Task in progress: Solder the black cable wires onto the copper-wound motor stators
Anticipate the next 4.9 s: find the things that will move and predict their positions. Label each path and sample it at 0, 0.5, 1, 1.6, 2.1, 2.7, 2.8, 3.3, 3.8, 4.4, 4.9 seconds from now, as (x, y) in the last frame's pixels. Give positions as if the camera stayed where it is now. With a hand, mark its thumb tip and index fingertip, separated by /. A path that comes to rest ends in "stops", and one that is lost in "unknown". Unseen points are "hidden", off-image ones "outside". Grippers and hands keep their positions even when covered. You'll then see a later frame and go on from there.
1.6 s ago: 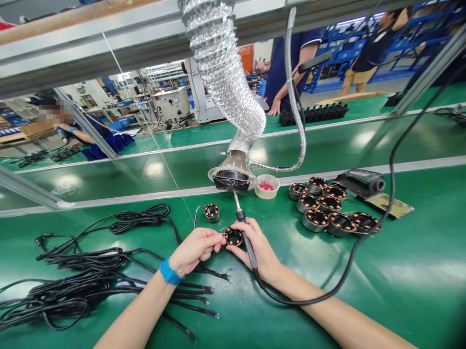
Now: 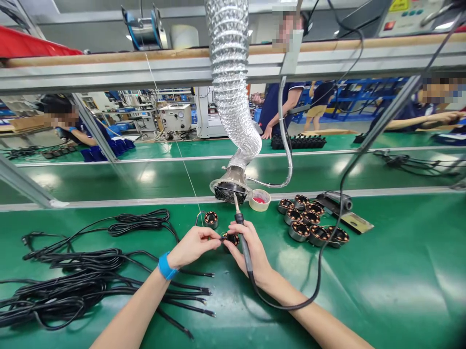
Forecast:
soldering iron: (244, 242) (239, 237) (242, 242) (238, 241) (237, 242) (258, 240) (262, 242) (261, 245) (263, 242) (260, 244) (234, 241)
left hand: (223, 242)/(222, 245) (219, 239)/(216, 247) (222, 239)/(215, 243) (225, 253)/(218, 254) (222, 244)/(219, 249) (220, 236)/(217, 241) stops
right hand: (229, 241)/(229, 228) (224, 236)/(226, 224) (225, 240)/(229, 228) (224, 240)/(223, 230) (223, 240)/(223, 231) (244, 229)/(236, 225) (247, 231)/(237, 234) (243, 236)/(234, 244) (248, 232)/(238, 238) (243, 233)/(234, 236) (225, 234)/(218, 222)

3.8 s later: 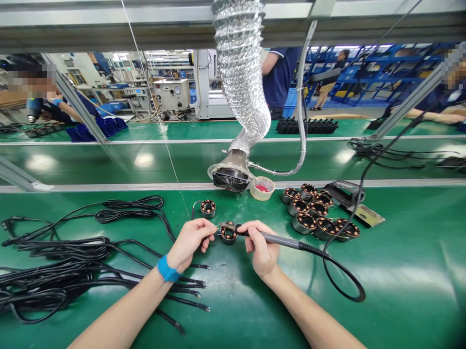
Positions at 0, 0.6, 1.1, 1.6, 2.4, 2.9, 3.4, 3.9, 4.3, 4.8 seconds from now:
soldering iron: (268, 238) (264, 239) (234, 235) (232, 235) (265, 237) (267, 243) (272, 237) (270, 239) (239, 237) (230, 241)
bundled black power cable: (130, 208) (130, 209) (123, 210) (119, 209) (129, 208) (130, 209) (131, 209) (131, 209) (133, 208) (133, 215)
thin silver solder wire: (160, 124) (161, 126) (161, 119) (166, 120) (161, 123) (160, 123) (162, 121) (162, 122) (165, 122) (178, 144)
left hand: (219, 227)/(215, 232) (218, 226)/(216, 232) (219, 228)/(217, 231) (220, 229)/(217, 232) (219, 231)/(215, 236) (219, 229)/(215, 235) (220, 229)/(215, 235) (220, 229)/(215, 235) (221, 228)/(217, 235) (225, 237)/(221, 241)
right hand: (251, 225)/(239, 231) (245, 227)/(234, 229) (224, 226)/(216, 213) (223, 225)/(214, 215) (245, 225)/(237, 221) (245, 231)/(235, 238) (252, 226)/(239, 232) (250, 227)/(238, 231) (228, 230)/(220, 216) (222, 239)/(213, 226)

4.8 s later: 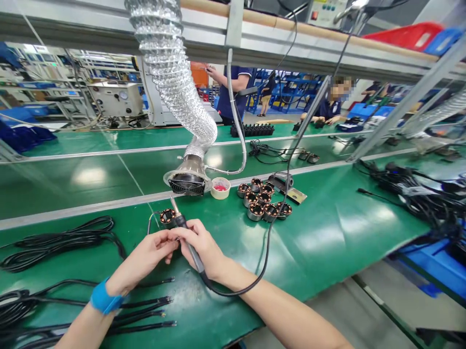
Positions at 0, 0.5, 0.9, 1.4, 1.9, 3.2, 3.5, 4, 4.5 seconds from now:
soldering iron: (189, 242) (188, 239) (202, 235) (222, 244) (219, 243) (209, 239) (198, 243) (198, 247) (197, 247)
bundled black power cable: (58, 244) outside (34, 241) (45, 237) (46, 238) (6, 248) (21, 245) (11, 250) (39, 242)
thin silver solder wire: (116, 153) (102, 133) (97, 129) (95, 130) (95, 131) (95, 125) (96, 127) (90, 130) (92, 118)
left hand: (182, 240)/(181, 244) (181, 234)/(178, 240) (177, 240)/(174, 244) (178, 238)/(173, 245) (179, 236)/(174, 243) (178, 235)/(175, 241) (178, 238)/(175, 244) (179, 235)/(177, 243) (180, 229)/(180, 235)
right hand: (182, 242)/(170, 232) (182, 236)/(169, 228) (191, 227)/(184, 223) (204, 232)/(194, 247) (201, 231)/(190, 247) (198, 230)/(188, 230) (189, 236)/(180, 229) (189, 238)/(178, 233) (188, 240)/(178, 235)

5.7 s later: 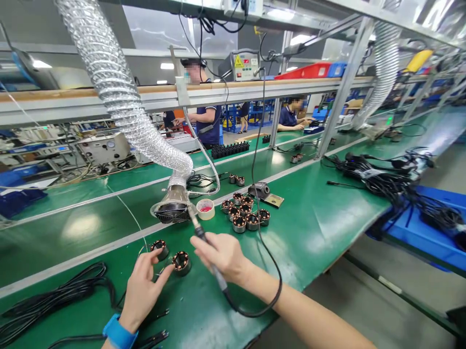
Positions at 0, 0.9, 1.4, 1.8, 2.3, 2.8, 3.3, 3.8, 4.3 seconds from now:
soldering iron: (208, 252) (235, 231) (235, 234) (236, 234) (229, 229) (228, 226) (196, 257) (182, 256) (182, 256)
copper-wound motor stator: (181, 263) (152, 242) (144, 205) (135, 206) stops
copper-wound motor stator: (159, 250) hidden hidden (117, 210) stops
copper-wound motor stator: (239, 224) (234, 223) (234, 231) (232, 230) (228, 229) (227, 230) (192, 253) (179, 253) (176, 253)
bundled black power cable: (55, 299) (48, 295) (70, 275) (86, 262) (64, 266) outside stops
thin silver solder wire: (124, 202) hidden hidden hidden (74, 229) (95, 183) (107, 180) (92, 178) (87, 179)
left hand: (173, 264)/(167, 250) (157, 242)/(150, 235) (148, 202)/(141, 200) unknown
right hand: (201, 248)/(194, 238) (228, 227)/(227, 217) (230, 231)/(224, 221) (227, 231)/(224, 221) (220, 233)/(220, 221) (219, 234)/(221, 218) (188, 259)/(179, 246) (171, 259)/(168, 246) (169, 259)/(168, 247)

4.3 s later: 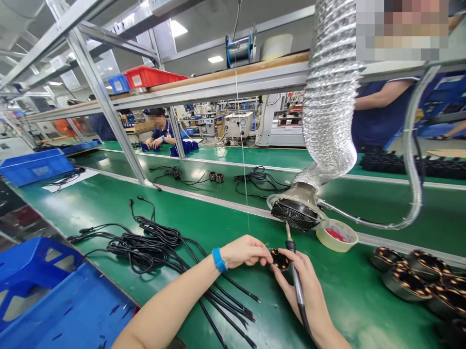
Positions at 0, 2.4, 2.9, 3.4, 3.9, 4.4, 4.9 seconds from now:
soldering iron: (296, 276) (283, 281) (292, 281) (296, 279) (303, 277) (296, 272) (296, 280)
copper-wound motor stator: (280, 260) (271, 272) (279, 267) (278, 263) (279, 266) (279, 267) (285, 273)
bundled black power cable: (160, 234) (160, 234) (160, 234) (161, 233) (169, 235) (166, 235) (170, 235)
thin silver solder wire: (242, 150) hidden (256, 167) (255, 157) (242, 147) (245, 150) (242, 155)
right hand: (278, 264)/(279, 251) (261, 281)/(271, 256) (276, 275)/(277, 255) (275, 269)/(279, 253) (282, 268)/(284, 251) (278, 257)/(279, 246) (276, 264)/(275, 250)

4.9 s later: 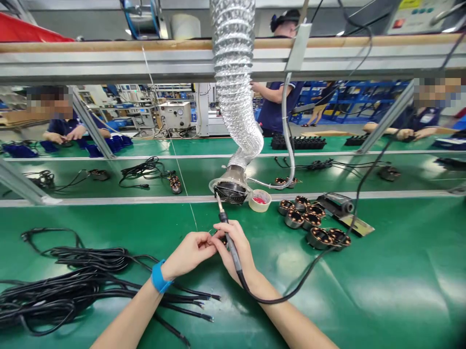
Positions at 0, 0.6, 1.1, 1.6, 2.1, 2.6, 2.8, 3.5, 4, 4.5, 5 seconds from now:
soldering iron: (232, 244) (231, 241) (252, 249) (252, 244) (251, 244) (254, 248) (254, 248) (231, 239) (221, 242) (242, 241) (255, 243)
bundled black power cable: (93, 258) (96, 256) (97, 256) (97, 255) (97, 255) (98, 255) (99, 255) (101, 255) (110, 256) (98, 255) (99, 256)
thin silver solder wire: (171, 143) (168, 135) (165, 134) (165, 134) (165, 136) (166, 137) (166, 138) (169, 140) (175, 150) (171, 137) (173, 139)
left hand: (218, 247)/(213, 254) (211, 236)/(207, 240) (206, 234)/(202, 240) (206, 234)/(203, 238) (206, 234)/(203, 239) (205, 234)/(203, 239) (206, 234)/(203, 240) (208, 234)/(206, 239) (214, 236)/(210, 242) (210, 230)/(207, 238) (212, 230)/(208, 238)
right hand: (217, 238)/(214, 227) (220, 232)/(216, 222) (234, 233)/(222, 241) (233, 230)/(222, 239) (231, 231)/(221, 240) (235, 232)/(223, 241) (235, 233)/(222, 242) (219, 229)/(212, 224) (215, 236)/(205, 226) (227, 227)/(222, 222) (235, 230)/(224, 239)

